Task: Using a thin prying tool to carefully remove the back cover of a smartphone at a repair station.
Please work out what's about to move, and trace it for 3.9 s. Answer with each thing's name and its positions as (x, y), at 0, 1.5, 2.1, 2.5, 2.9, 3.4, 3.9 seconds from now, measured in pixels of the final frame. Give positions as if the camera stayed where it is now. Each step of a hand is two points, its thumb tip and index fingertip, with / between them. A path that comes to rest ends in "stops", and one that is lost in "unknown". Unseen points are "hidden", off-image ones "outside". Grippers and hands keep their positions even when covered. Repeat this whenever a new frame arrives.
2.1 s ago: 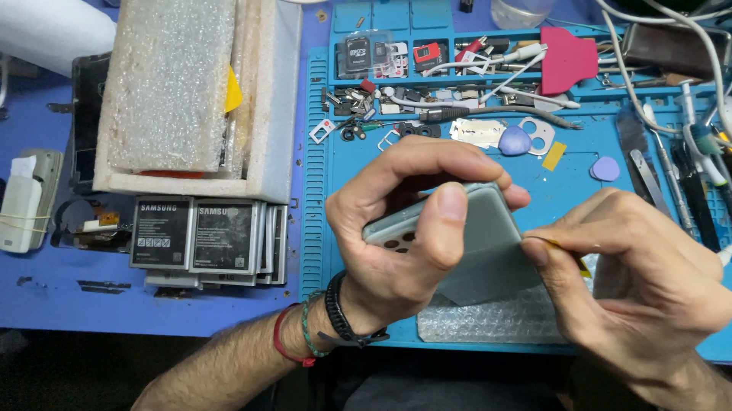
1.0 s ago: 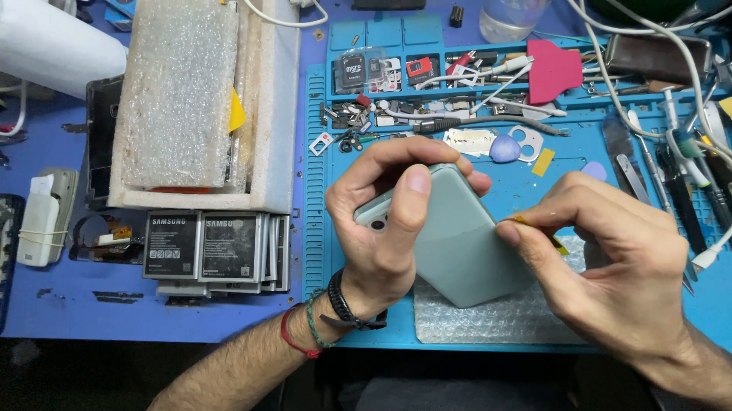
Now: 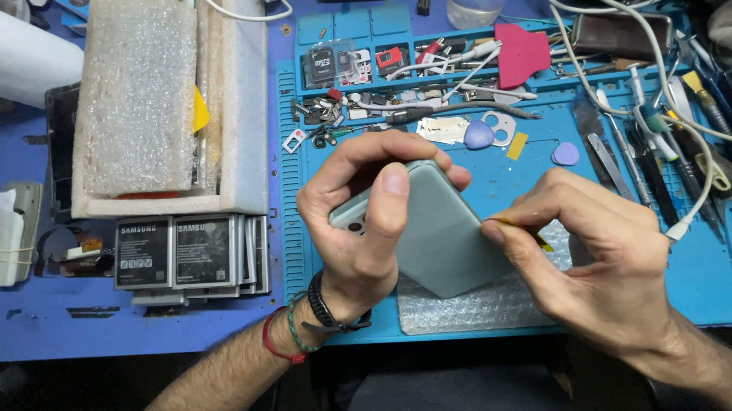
mint green smartphone: (430, 231) (416, 228) (421, 235) (415, 234) (420, 231) (414, 223) (432, 219)
razor blade with yellow tape: (526, 233) (535, 251) (521, 217) (535, 245) (548, 266) (642, 232) (556, 228)
left hand: (399, 169)/(426, 157) (387, 168)/(414, 156) (404, 178)/(431, 167) (399, 180)/(426, 168) (402, 176)/(428, 158) (384, 165)/(409, 147) (382, 162)/(403, 143)
right hand: (489, 219)/(503, 228) (497, 237)/(509, 242) (475, 199)/(499, 211) (495, 228)/(503, 231) (512, 254)/(521, 257) (604, 222)/(608, 220) (547, 234)/(566, 190)

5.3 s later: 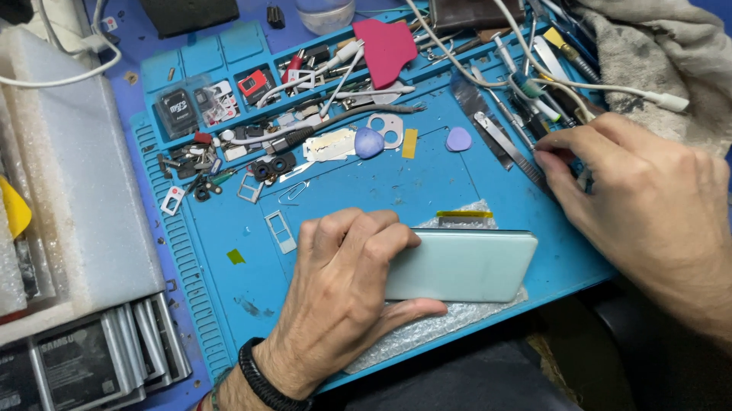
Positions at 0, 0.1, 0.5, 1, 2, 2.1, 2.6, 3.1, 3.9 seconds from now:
metal spudger pry tool: (518, 124) (518, 124) (610, 177) (567, 215) hidden hidden (560, 237) (493, 237) hidden
left hand: (448, 309)/(408, 239) (446, 309)/(408, 239) (446, 307)/(416, 242) (442, 310)/(401, 235) (447, 304)/(406, 231) (446, 306)/(407, 232) (442, 305)/(406, 235) (437, 315)/(396, 232) (438, 319)/(392, 241)
right hand: (539, 152)/(553, 145) (534, 162)/(558, 160) (637, 192)/(635, 178) (587, 188)/(558, 196) (579, 256)/(572, 252) (566, 241)/(548, 237) (578, 233)/(552, 236) (504, 228)/(499, 235) (481, 244)/(475, 237)

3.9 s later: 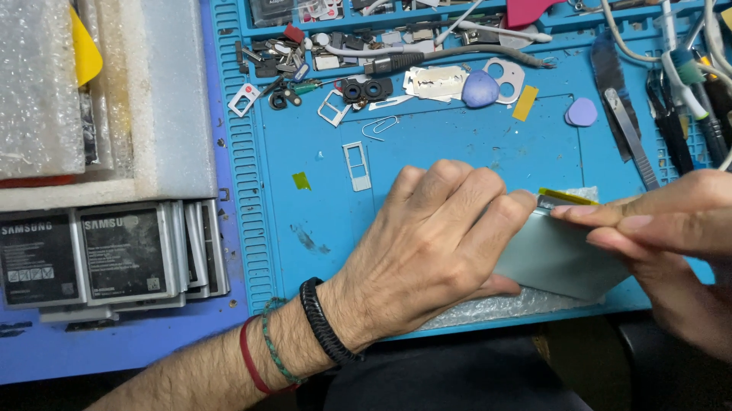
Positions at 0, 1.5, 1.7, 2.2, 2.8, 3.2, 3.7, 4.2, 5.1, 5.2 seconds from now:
mint green smartphone: (528, 249) (569, 267) (580, 284) (574, 281) (539, 260) (527, 256) stops
thin dark plastic film strip: (628, 83) (628, 83) (628, 83) (630, 67) (641, 168) (650, 243) (627, 257) hidden hidden hidden
left hand: (515, 300)/(516, 203) (562, 315)/(548, 220) (572, 335)/(542, 240) (565, 333)/(554, 217) (549, 318)/(524, 208) (534, 311)/(514, 206) (523, 313)/(512, 211) stops
right hand: (600, 232)/(588, 223) (654, 155)/(652, 133) (601, 81)/(640, 60) (602, 82)/(628, 15) (614, 225)/(574, 202) (605, 234)/(612, 220) (588, 240)/(599, 222) (595, 242)/(590, 218) (596, 255)/(585, 237) (583, 262)/(585, 244)

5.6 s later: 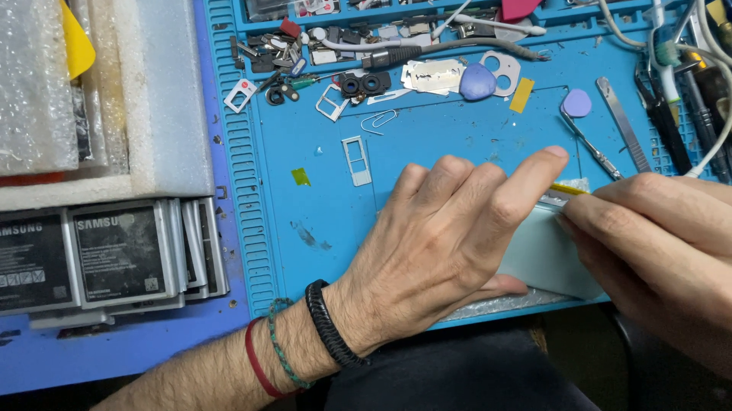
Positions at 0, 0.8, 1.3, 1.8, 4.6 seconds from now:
left hand: (528, 301)/(551, 159) (532, 300)/(541, 154) (536, 309)/(539, 153) (546, 302)/(547, 163) (536, 313)/(537, 158)
right hand: (573, 210)/(567, 212) (533, 200)/(532, 201) (591, 220)/(576, 207) (554, 219)/(532, 213) outside

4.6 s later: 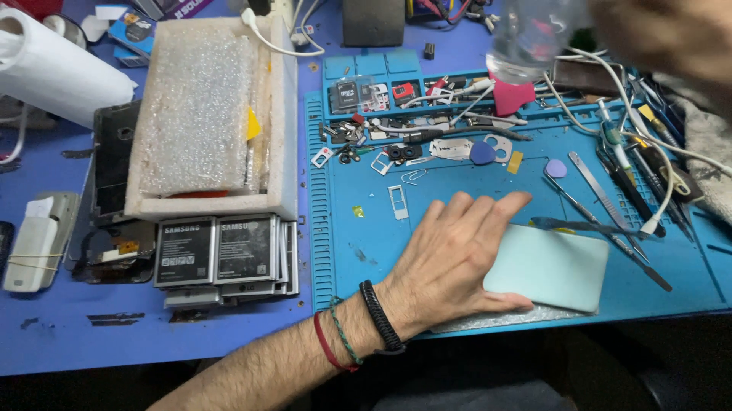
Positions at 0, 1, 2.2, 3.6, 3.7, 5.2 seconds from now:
mint green smartphone: (520, 265) (525, 270) (531, 264) (532, 274) (531, 277) (536, 270)
clear plastic bottle: (530, 37) (491, 28) hidden hidden hidden hidden
left hand: (539, 311)/(526, 199) (537, 314)/(499, 233) (540, 311)/(502, 234) (536, 325)/(541, 193) (533, 313)/(545, 203) (518, 315)/(496, 242)
right hand: (684, 100)/(681, 73) (556, 252)/(551, 218) (594, 259)/(588, 247) (563, 251)/(542, 242) (545, 238)/(529, 236) (575, 249)/(550, 246)

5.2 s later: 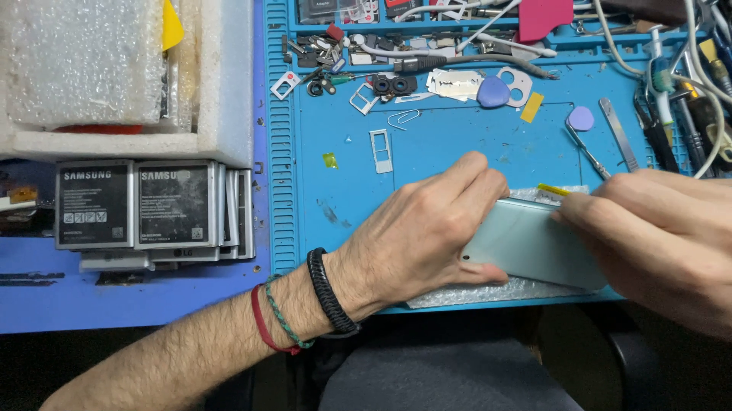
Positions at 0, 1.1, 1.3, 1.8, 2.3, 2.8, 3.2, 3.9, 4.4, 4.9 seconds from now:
mint green smartphone: (533, 242) (514, 244) (530, 242) (535, 243) (540, 246) (535, 244) (538, 244) (542, 246) (549, 249) (547, 249)
left hand: (502, 290)/(489, 207) (506, 280)/(482, 209) (502, 293)/(483, 209) (512, 278)/(492, 210) (515, 284)/(490, 214) (518, 282)/(491, 214) (512, 287)/(488, 212) (516, 288)/(488, 217) (524, 289)/(490, 216) (521, 288)/(488, 222)
right hand: (587, 222)/(556, 215) (513, 206)/(497, 200) (559, 220)/(554, 209) (538, 208)/(522, 202) (568, 221)/(538, 204) (577, 222)/(549, 206) (592, 226)/(562, 210) (605, 229)/(572, 209) (613, 231)/(601, 229) (595, 237)/(576, 216)

